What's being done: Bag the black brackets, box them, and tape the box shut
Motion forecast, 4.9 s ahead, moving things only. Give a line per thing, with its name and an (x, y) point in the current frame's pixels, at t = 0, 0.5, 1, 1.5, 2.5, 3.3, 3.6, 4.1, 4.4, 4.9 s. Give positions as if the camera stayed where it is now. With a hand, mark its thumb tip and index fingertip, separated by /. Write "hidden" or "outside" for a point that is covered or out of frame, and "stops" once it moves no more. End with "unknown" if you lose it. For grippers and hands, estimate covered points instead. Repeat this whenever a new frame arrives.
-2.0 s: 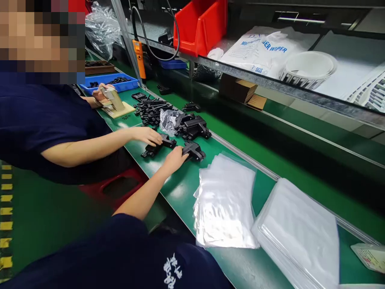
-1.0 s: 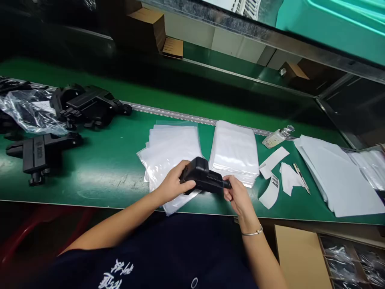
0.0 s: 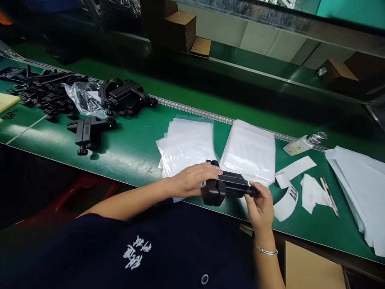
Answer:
black plastic bracket: (226, 185) (214, 181) (208, 174) (211, 170) (210, 169) (213, 167) (211, 167) (198, 150) (219, 168) (225, 183)
left hand: (212, 192)/(219, 182) (205, 184)/(206, 163) (199, 164)/(200, 158) (203, 156)/(204, 154) (200, 155)/(202, 155) (203, 159)/(203, 155) (199, 158)/(201, 154) (182, 133)/(193, 143) (208, 162)/(216, 149) (223, 160)/(228, 158)
right hand: (247, 193)/(252, 183) (243, 191)/(233, 186) (238, 185)/(237, 178) (233, 180)/(229, 179) (239, 177)/(232, 174) (237, 171)/(232, 170) (234, 170)/(229, 172) (201, 190)/(202, 174) (238, 171)/(231, 167) (236, 177)/(223, 177)

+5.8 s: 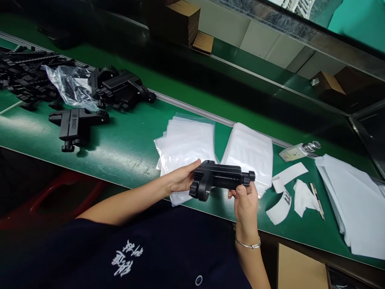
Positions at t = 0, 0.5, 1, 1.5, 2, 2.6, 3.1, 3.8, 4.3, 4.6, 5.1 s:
black plastic bracket: (218, 177) (208, 176) (217, 174) (214, 171) (214, 171) (207, 169) (205, 173) (204, 174) (208, 173) (211, 174) (213, 175)
white label backing strip: (279, 209) (279, 209) (275, 205) (253, 197) (250, 194) (269, 195) (274, 197) stops
small printed sticker: hidden hidden hidden (265, 198) (269, 195) (274, 176) (209, 177) (208, 177) (209, 176) (211, 176) (213, 177)
left hand: (202, 157)/(208, 169) (206, 156)/(209, 162) (223, 163)/(221, 153) (265, 199)/(265, 197) (256, 205)/(266, 197) (197, 162)/(202, 150) (199, 174)/(207, 160) (199, 174)/(207, 160) (198, 175)/(205, 177) (201, 175)/(209, 178) (206, 176)/(214, 179)
right hand: (235, 185)/(236, 180) (230, 194)/(236, 177) (292, 205)/(291, 201) (268, 205)/(268, 199) (276, 202)/(290, 192) (275, 180)/(275, 180) (215, 174)/(215, 180) (213, 174)/(213, 179) (235, 171)/(230, 171) (224, 178)/(223, 169) (224, 178)/(223, 169)

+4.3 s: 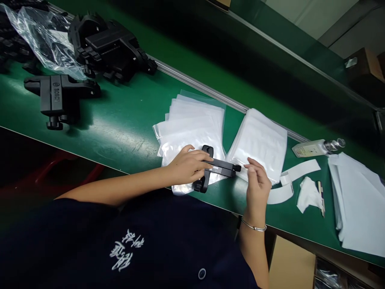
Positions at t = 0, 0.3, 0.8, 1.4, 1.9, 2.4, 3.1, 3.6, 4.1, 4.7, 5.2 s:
black plastic bracket: (215, 167) (218, 168) (220, 168) (219, 169) (219, 169) (220, 169) (244, 185) (259, 183) (263, 172) (249, 164) (237, 174)
small printed sticker: (215, 169) (217, 170) (219, 171) hidden hidden hidden (237, 186) (257, 185) hidden hidden hidden
clear plastic bag: hidden hidden hidden hidden hidden hidden (187, 161) (187, 161) (192, 160) (192, 158) (199, 163)
left hand: (203, 168)/(211, 170) (206, 168)/(215, 171) (213, 169)/(220, 173) (210, 170)/(218, 172) (209, 168)/(217, 173) (211, 169)/(220, 170) (229, 171)/(233, 147) (225, 174)/(228, 152) (191, 189)/(200, 180) (178, 172)/(183, 173) (205, 167)/(201, 173)
right hand: (246, 168)/(240, 166) (231, 172)/(231, 162) (231, 173)/(231, 162) (231, 172)/(231, 162) (230, 172)/(231, 162) (230, 174)/(231, 161) (244, 197)/(273, 184) (263, 200)/(281, 186) (268, 186)/(257, 176) (256, 177)/(248, 165) unknown

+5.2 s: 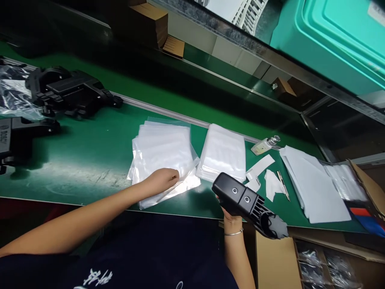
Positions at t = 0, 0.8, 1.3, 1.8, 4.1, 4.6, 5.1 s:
black plastic bracket: (202, 176) (193, 193) (187, 179) (164, 165) hidden hidden hidden
black plastic bracket: hidden hidden hidden hidden hidden (5, 128) (70, 129)
clear plastic bag: (170, 177) (159, 180) (159, 178) (161, 169) hidden hidden hidden
left hand: (177, 179)/(174, 186) (173, 179)/(173, 183) (176, 179)/(187, 172) (201, 208)/(215, 204) (210, 199)/(216, 190) (5, 111)/outside (74, 136)/(90, 139)

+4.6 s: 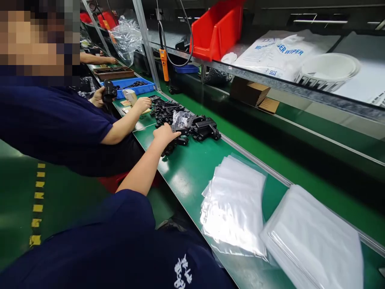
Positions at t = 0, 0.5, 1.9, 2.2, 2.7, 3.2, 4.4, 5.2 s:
black plastic bracket: (174, 140) (197, 150) (268, 252) (268, 252) (255, 244) (256, 243) (257, 231) (247, 208)
left hand: (180, 134)/(169, 127) (197, 155)/(200, 158) (248, 248)/(265, 232) (247, 248)/(266, 240) (246, 244)/(248, 213) (250, 232)/(248, 209) (246, 205)/(246, 202) unknown

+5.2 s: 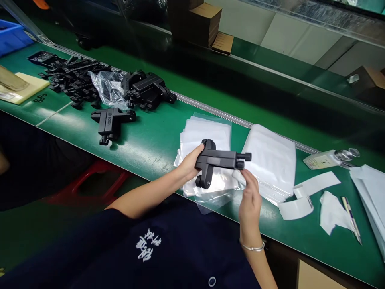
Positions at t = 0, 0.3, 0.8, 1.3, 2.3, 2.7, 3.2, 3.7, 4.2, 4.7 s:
black plastic bracket: (217, 161) (218, 155) (237, 187) (242, 185) (217, 176) (220, 167) (229, 170) (229, 170) (218, 166) (220, 172)
white label backing strip: (296, 208) (296, 208) (296, 208) (296, 208) (296, 208) (292, 208) (266, 203) (265, 206) (306, 219) (306, 219)
small printed sticker: hidden hidden hidden hidden hidden hidden (277, 201) (279, 203) (339, 201) (223, 176)
right hand: (242, 187)/(235, 176) (231, 194)/(234, 176) (246, 182)/(232, 176) (251, 196)/(248, 182) (256, 196)/(263, 179) (319, 214)/(319, 210) (280, 212)/(282, 203) (292, 214)/(312, 204) (314, 202)/(330, 201) (230, 173)/(229, 179)

